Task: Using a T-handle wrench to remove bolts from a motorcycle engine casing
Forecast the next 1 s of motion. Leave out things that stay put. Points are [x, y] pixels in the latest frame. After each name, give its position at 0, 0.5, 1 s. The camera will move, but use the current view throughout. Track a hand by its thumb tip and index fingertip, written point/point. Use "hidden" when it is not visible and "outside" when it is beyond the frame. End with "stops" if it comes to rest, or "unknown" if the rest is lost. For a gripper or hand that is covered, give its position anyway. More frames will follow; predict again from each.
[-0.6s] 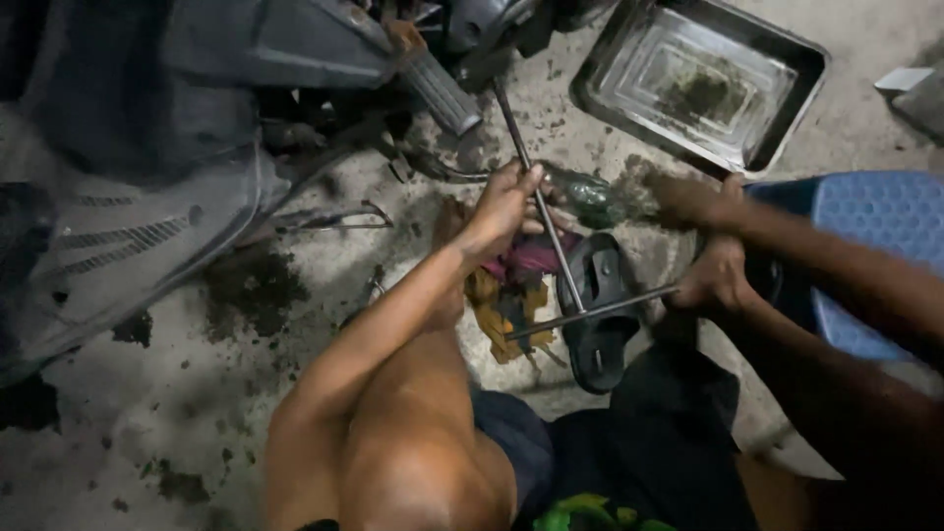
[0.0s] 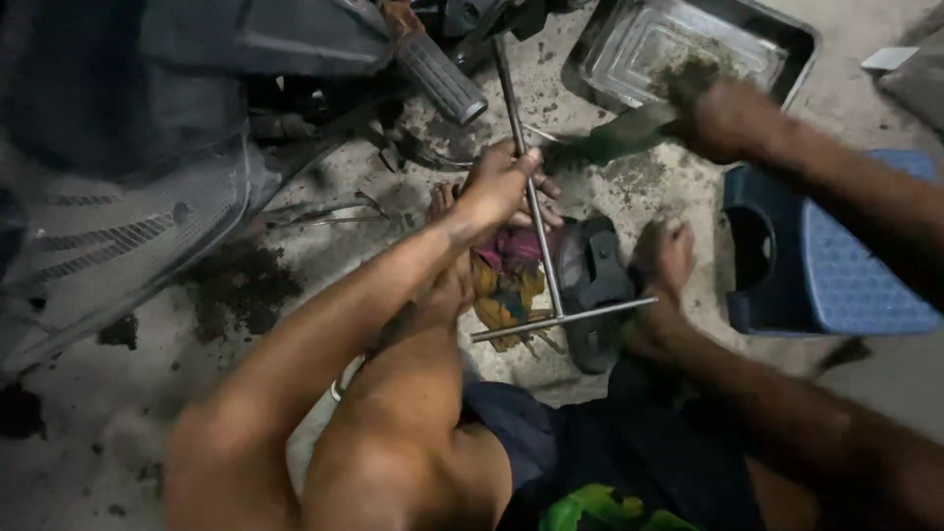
metal T-handle wrench: [534, 207] [561, 161] [620, 123]
green plastic bottle: [627, 133] [735, 144] [742, 120]
left hand: [539, 150]/[541, 161] [569, 134]/[576, 139] [629, 101]/[632, 111]
right hand: [683, 126]/[688, 112] [762, 228]/[746, 223] [724, 208]/[677, 279]

